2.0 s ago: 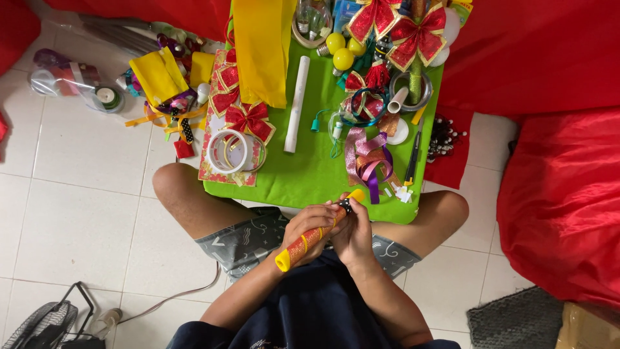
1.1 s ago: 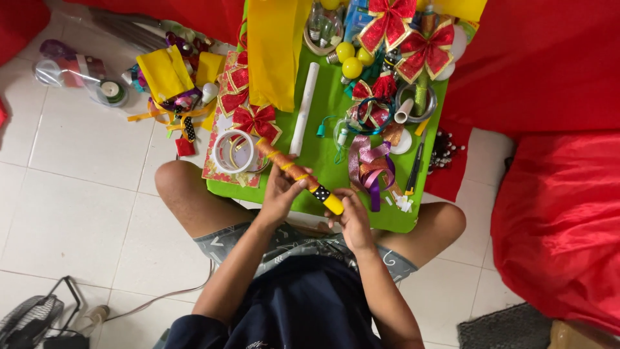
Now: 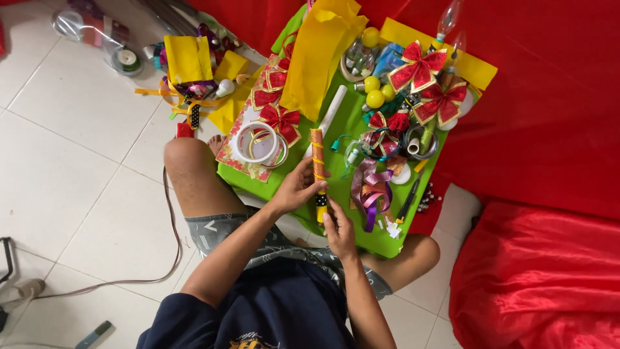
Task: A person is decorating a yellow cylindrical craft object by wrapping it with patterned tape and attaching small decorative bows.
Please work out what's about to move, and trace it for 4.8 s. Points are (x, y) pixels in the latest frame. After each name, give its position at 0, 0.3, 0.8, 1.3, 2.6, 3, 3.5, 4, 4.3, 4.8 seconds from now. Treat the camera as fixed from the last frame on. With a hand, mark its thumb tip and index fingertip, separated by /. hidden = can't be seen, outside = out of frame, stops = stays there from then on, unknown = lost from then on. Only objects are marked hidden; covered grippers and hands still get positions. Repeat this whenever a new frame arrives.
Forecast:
yellow tube wrapped in patterned ribbon: (320, 175) (323, 173) (326, 174) (324, 172) (326, 176) (320, 177) (307, 177) stops
left hand: (325, 185)/(319, 155) (326, 185)/(316, 157) (323, 181)/(318, 157) (321, 178)/(316, 154) (323, 179)/(324, 159) (319, 180)/(323, 158) (306, 179)/(310, 160) stops
right hand: (326, 216)/(329, 196) (322, 216)/(333, 193) (325, 218)/(342, 193) (324, 216)/(336, 193) (321, 215)/(331, 196) (347, 214)/(338, 194) (344, 176)/(344, 166) (418, 157)/(430, 153) (367, 105)/(368, 100) (360, 75)/(369, 55)

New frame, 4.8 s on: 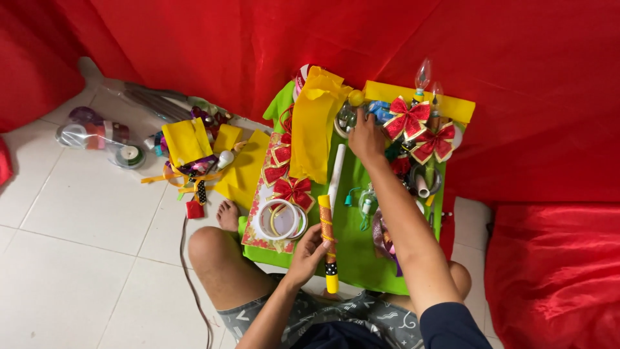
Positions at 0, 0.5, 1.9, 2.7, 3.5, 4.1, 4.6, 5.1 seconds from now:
yellow tube wrapped in patterned ribbon: (328, 243) (340, 228) (396, 265) (453, 278) (507, 280) stops
clear candle light bulb: (367, 199) (367, 199) (367, 199) (446, 251) (372, 283) (368, 278) (372, 284) (375, 283)
white bulb socket with wire: (366, 207) (366, 207) (366, 207) (426, 229) (350, 263) (346, 264) stops
left hand: (330, 244)/(329, 223) (331, 243)/(330, 223) (333, 243)/(332, 222) (346, 254)/(352, 239) (360, 271)/(363, 263) (355, 270)/(357, 263) (352, 266)/(351, 260) (353, 265)/(351, 260)
right hand: (354, 131)/(359, 112) (351, 126)/(360, 108) (356, 188)/(365, 180) (444, 264)/(453, 246) (373, 272)/(354, 283) (372, 287)/(363, 266) (359, 294)/(370, 278) (366, 290)/(365, 273)

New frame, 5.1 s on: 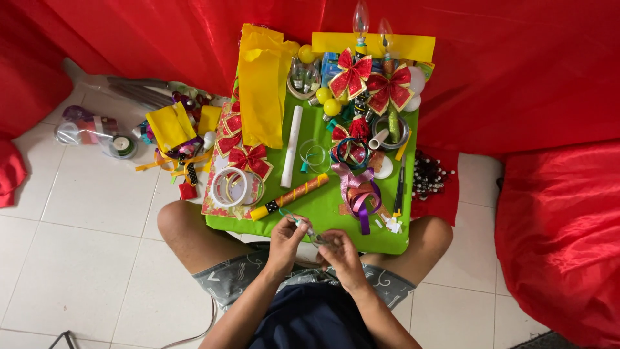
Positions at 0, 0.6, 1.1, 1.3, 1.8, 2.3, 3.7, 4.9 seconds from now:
clear candle light bulb: (325, 242) (333, 233) (331, 232) (331, 231) (329, 233) (328, 233) (317, 200) (317, 200)
white bulb socket with wire: (303, 226) (321, 194) (328, 189) stops
teal bulb socket with wire: (304, 167) (304, 167) (304, 167) (304, 166) (305, 165) (305, 164) (329, 234) (341, 236)
left hand: (307, 227)/(305, 223) (327, 204)/(322, 182) (304, 176)/(305, 175) (306, 168)/(301, 162) (300, 168)/(301, 162) (306, 169)/(310, 158) (328, 242)/(328, 224) (327, 242)/(329, 236)
right hand: (321, 251)/(323, 235) (328, 240)/(337, 228) (328, 240)/(335, 226) (329, 240)/(335, 226) (328, 240)/(333, 227) (326, 241)/(332, 227) (335, 260)/(331, 229) (347, 237)/(342, 231)

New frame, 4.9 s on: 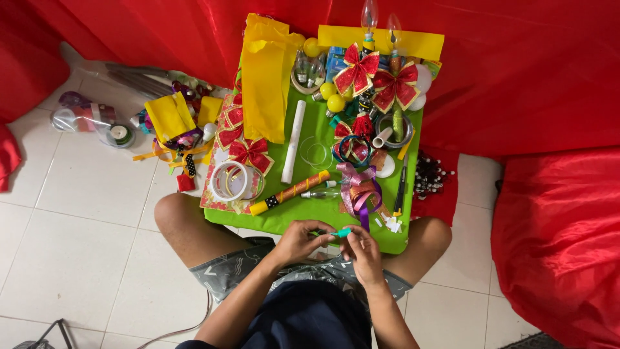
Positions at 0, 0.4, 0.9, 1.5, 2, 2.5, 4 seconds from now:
yellow tube wrapped in patterned ribbon: (290, 192) (290, 192) (298, 190) (305, 196) (325, 229) (325, 231) (326, 234)
teal bulb socket with wire: (344, 233) (344, 230) (347, 231) (373, 227) (386, 250) (383, 246) (407, 249)
left hand: (331, 238)/(332, 232) (332, 243)/(334, 231) (295, 194)/(301, 186) (307, 203)/(310, 193) (320, 237)/(321, 223) (322, 240)/(325, 225) (322, 242)/(326, 227)
right hand: (351, 234)/(345, 228) (354, 228)/(346, 227) (354, 231)/(349, 225) (376, 238)/(378, 223) (382, 262)/(392, 247) (382, 257)/(388, 240) (406, 256)/(413, 239)

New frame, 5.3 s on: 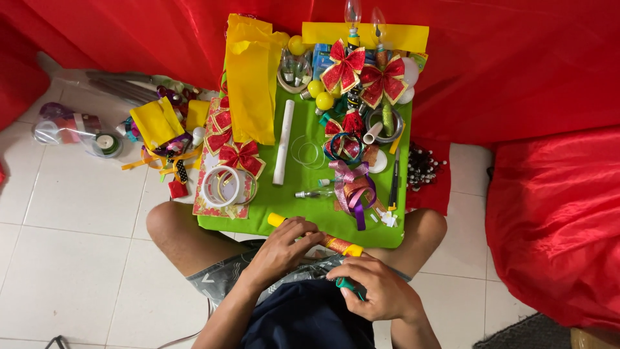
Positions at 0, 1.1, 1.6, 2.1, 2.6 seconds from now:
teal bulb socket with wire: (347, 285) (358, 288) (401, 269) (388, 271) (367, 260)
left hand: (320, 253)/(323, 234) (323, 252)/(328, 235) (310, 239)/(310, 227) stops
right hand: (346, 293)/(332, 277) (357, 298)/(348, 281) (396, 277)/(407, 263) (378, 274)/(396, 275) (361, 265)/(372, 264)

